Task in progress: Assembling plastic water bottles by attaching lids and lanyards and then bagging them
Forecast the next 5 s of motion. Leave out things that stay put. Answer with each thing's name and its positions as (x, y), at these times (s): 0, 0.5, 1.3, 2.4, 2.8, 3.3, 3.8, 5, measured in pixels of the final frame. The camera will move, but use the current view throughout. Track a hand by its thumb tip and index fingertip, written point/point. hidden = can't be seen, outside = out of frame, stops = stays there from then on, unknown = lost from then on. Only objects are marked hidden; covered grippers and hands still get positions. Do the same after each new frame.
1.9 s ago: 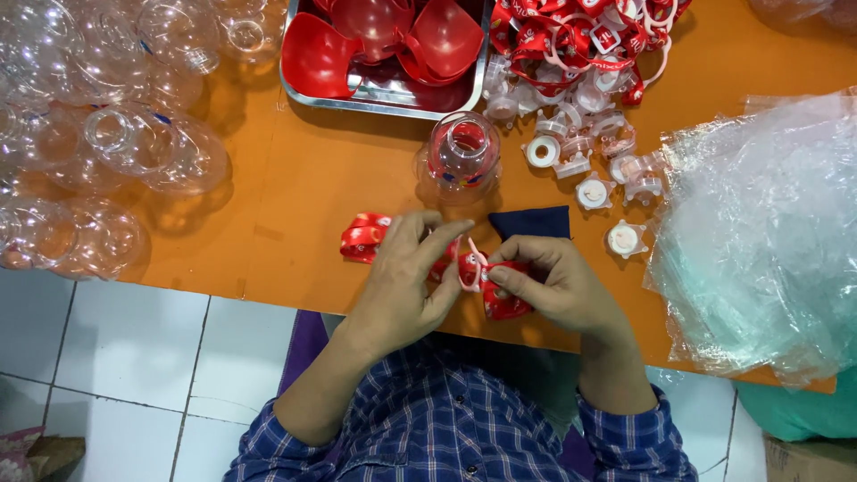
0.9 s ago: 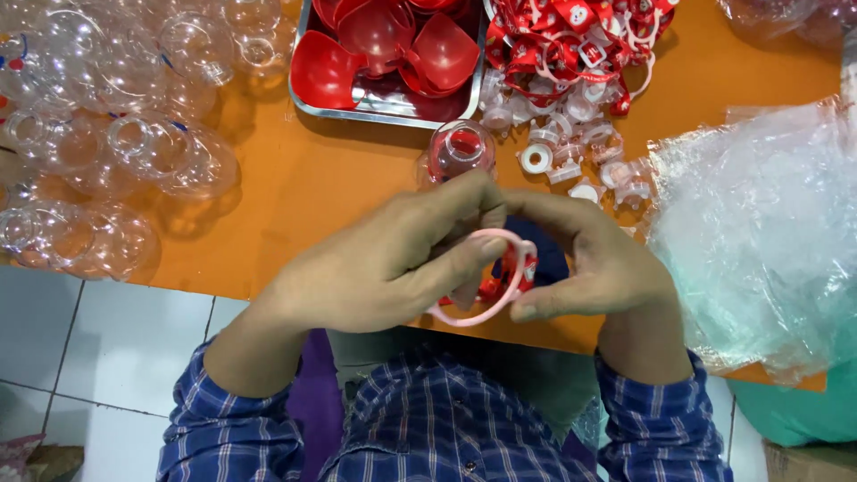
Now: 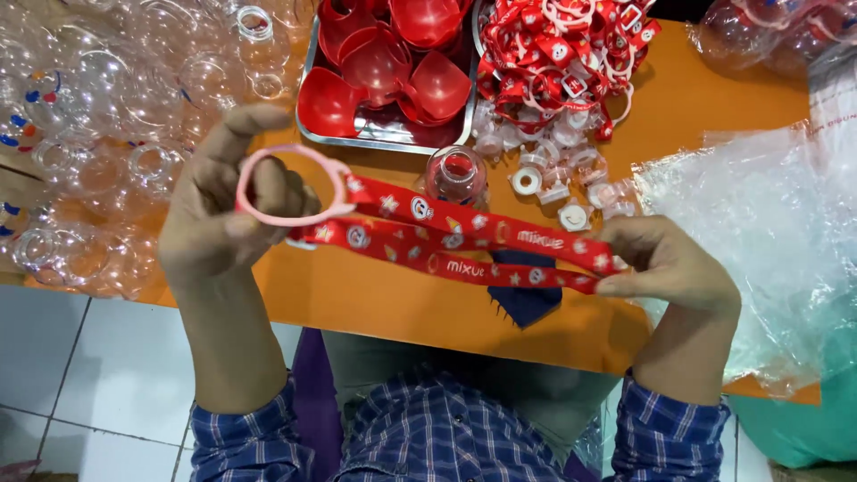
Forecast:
red lanyard with pink ring: (435, 234) (482, 250) (470, 223) (464, 276) (496, 280) (504, 300) (577, 228) (563, 257)
left hand: (258, 219)/(285, 116) (440, 232)/(484, 140) (313, 158)/(307, 130) (440, 299)/(436, 244) (464, 295)/(476, 250) (485, 296)/(513, 246) (557, 216)/(610, 167) (555, 275)/(605, 229)
right hand: (606, 289)/(583, 260) (580, 259)/(581, 226) (631, 263)/(630, 256) (538, 283)/(542, 266) (567, 297)/(572, 278) (561, 271)/(525, 240) (608, 206)/(573, 198) (581, 226)/(551, 229)

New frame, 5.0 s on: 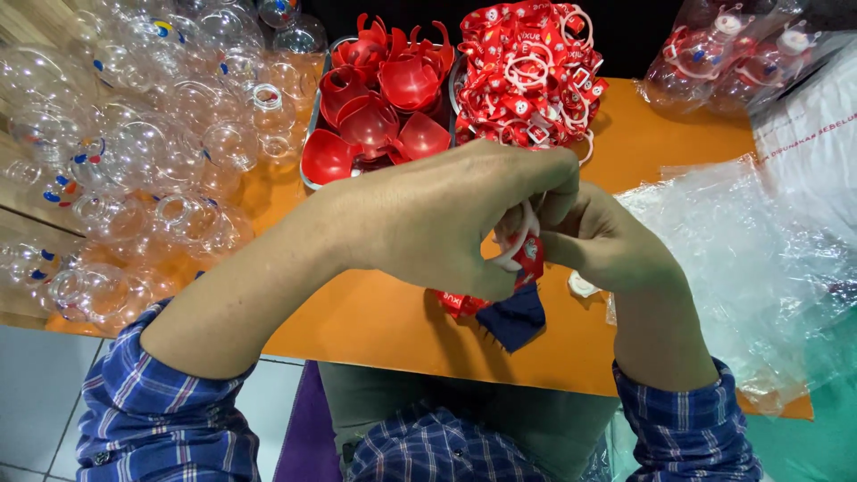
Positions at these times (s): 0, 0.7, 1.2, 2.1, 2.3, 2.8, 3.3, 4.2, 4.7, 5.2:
red lanyard with pink ring: (516, 261) (493, 260) (480, 289) (470, 268) (478, 260) (515, 250) (525, 245) (470, 265) (508, 291) (473, 280)
left hand: (506, 271)/(535, 230) (484, 242)/(495, 213) (475, 272)/(492, 254) (471, 234)/(474, 224) (495, 217)/(510, 205) (530, 192)/(547, 172) (462, 228)/(516, 186) (352, 278)/(369, 229) (492, 298)/(510, 267) (473, 234)/(477, 251)
right hand: (532, 238)/(511, 244) (520, 223)/(511, 227) (478, 256)/(470, 262) (516, 231)/(483, 195) (537, 213)/(512, 198) (549, 199)/(540, 201) (643, 185)/(633, 195) (562, 271)/(562, 235) (524, 262)/(524, 244) (551, 222)/(536, 215)

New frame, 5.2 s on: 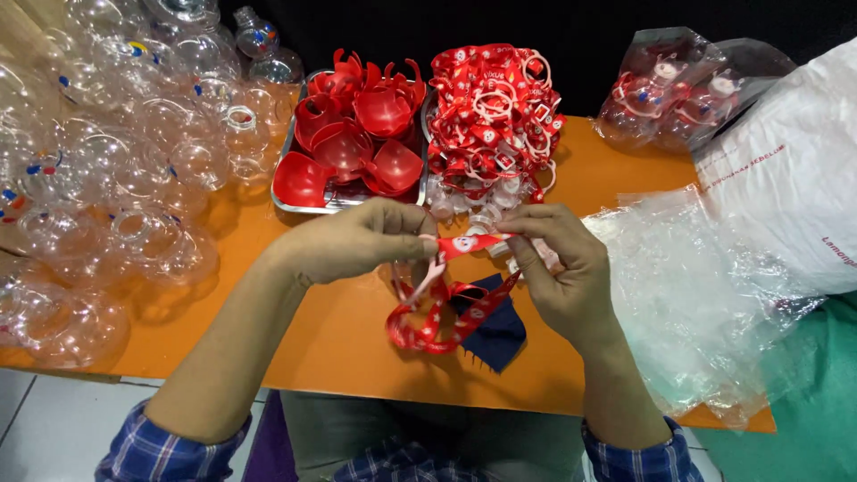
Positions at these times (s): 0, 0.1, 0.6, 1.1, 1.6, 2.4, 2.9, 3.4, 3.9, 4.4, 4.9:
red lanyard with pink ring: (439, 292) (439, 284) (445, 271) (446, 280) (433, 257) (415, 281) (405, 290) (415, 281) (439, 273) (449, 271) (457, 256)
left hand: (439, 247)/(444, 264) (439, 234)/(446, 253) (455, 208)/(460, 221) (494, 240)/(463, 255) (387, 85)/(336, 112) (469, 240)/(470, 255) (452, 249)/(446, 261) (444, 255)/(441, 265) (460, 232)/(447, 242) (500, 218)/(467, 235) (490, 199)/(473, 212)
right hand: (512, 235)/(498, 228) (515, 233)/(501, 225) (559, 215)/(547, 211) (486, 248)/(483, 193) (509, 262)/(512, 245) (483, 259)/(471, 228) (458, 253)/(472, 253) (486, 246)/(490, 252) (535, 245)/(541, 241) (498, 273)/(483, 243) (514, 198)/(500, 191)

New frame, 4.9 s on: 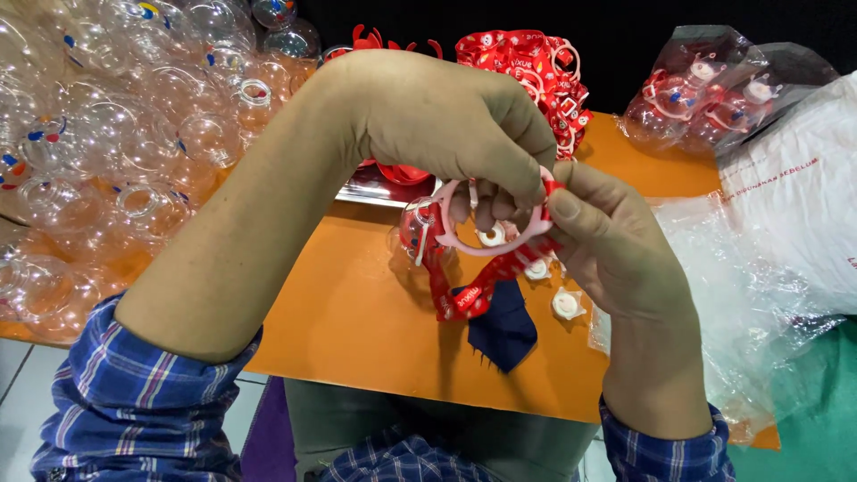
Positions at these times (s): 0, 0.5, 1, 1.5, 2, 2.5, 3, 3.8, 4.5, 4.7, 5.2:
red lanyard with pink ring: (489, 261) (518, 274) (450, 231) (452, 285) (414, 290) (430, 330) (473, 319) (466, 344) (470, 345) (471, 345) (473, 333)
left hand: (535, 203)/(514, 216) (476, 284)/(499, 277) (247, 161)/(267, 117) (323, 271)/(327, 230) (292, 246)/(281, 227) (352, 303)/(349, 269) (466, 328)/(466, 284) (465, 332)/(469, 287) (469, 323)/(470, 280) (472, 313)/(470, 282) (463, 306)/(470, 262)
right hand: (555, 201)/(538, 193) (616, 210)/(606, 217) (689, 256)/(664, 248) (618, 295)/(609, 272) (523, 319)/(531, 305) (490, 311)/(499, 299) (525, 308)/(537, 294) (483, 305)/(483, 314) (482, 295)/(479, 306) (480, 291)/(477, 304) (496, 291)/(490, 294)

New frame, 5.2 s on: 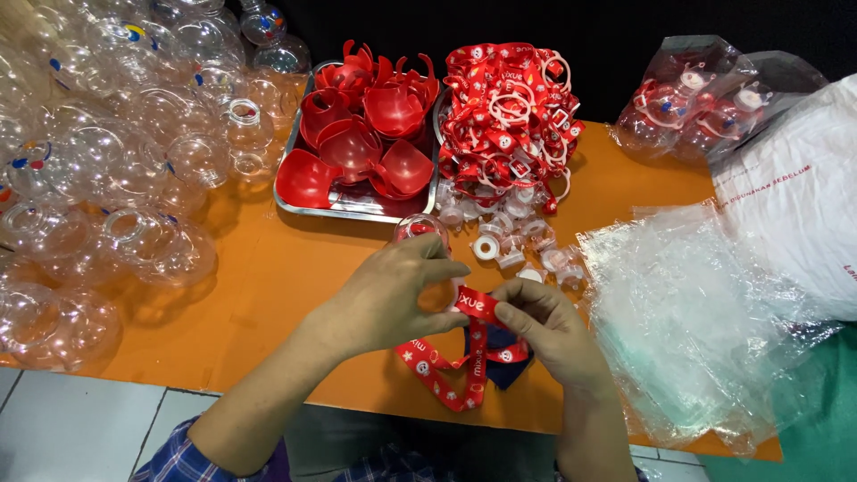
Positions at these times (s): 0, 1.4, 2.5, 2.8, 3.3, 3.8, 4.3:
red lanyard with pink ring: (469, 348) (433, 267) (428, 330) (424, 333) (419, 334) (408, 337) (415, 335)
left hand: (458, 321)/(465, 276) (281, 226)/(273, 205) (364, 336)/(372, 303) (414, 351)/(415, 315) (415, 304)/(416, 297) (409, 239)/(408, 244) (410, 225)/(420, 226)
right hand: (491, 305)/(485, 308) (587, 308)/(599, 287) (480, 344)/(474, 317) (452, 340)/(446, 332) (441, 300)/(435, 296) (441, 251)/(443, 252) (439, 238)/(443, 246)

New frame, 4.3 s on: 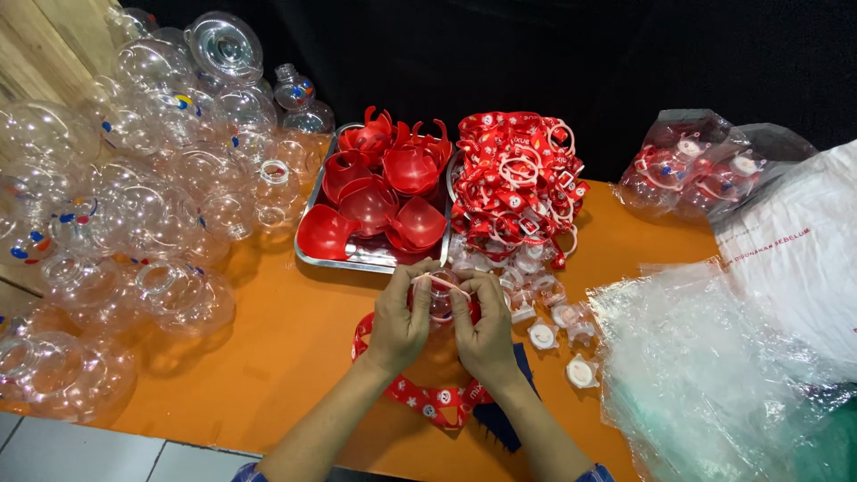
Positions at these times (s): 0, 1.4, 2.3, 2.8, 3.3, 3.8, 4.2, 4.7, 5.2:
red lanyard with pink ring: (428, 388) (433, 387) (436, 400) (431, 398) (427, 397) (424, 393) (422, 394) (424, 390) (430, 364)
clear bottle with red cape: (439, 299) (439, 299) (439, 299) (438, 309) (435, 318) (426, 318) (427, 318) (428, 312) (413, 316)
left hand: (426, 279)/(435, 280) (417, 276)/(421, 280) (406, 294)/(404, 302) (402, 298)/(400, 304) (402, 310)/(407, 309) (391, 315)/(393, 324) (400, 319)/(401, 326) (434, 344)/(431, 298) (354, 339)/(365, 289)
right hand: (453, 292)/(457, 299) (461, 280)/(461, 297) (462, 305)/(464, 318) (465, 306)/(464, 314) (466, 292)/(459, 311) (459, 313)/(460, 327) (459, 311)/(459, 323) (460, 316)/(460, 326) (510, 320)/(517, 335)

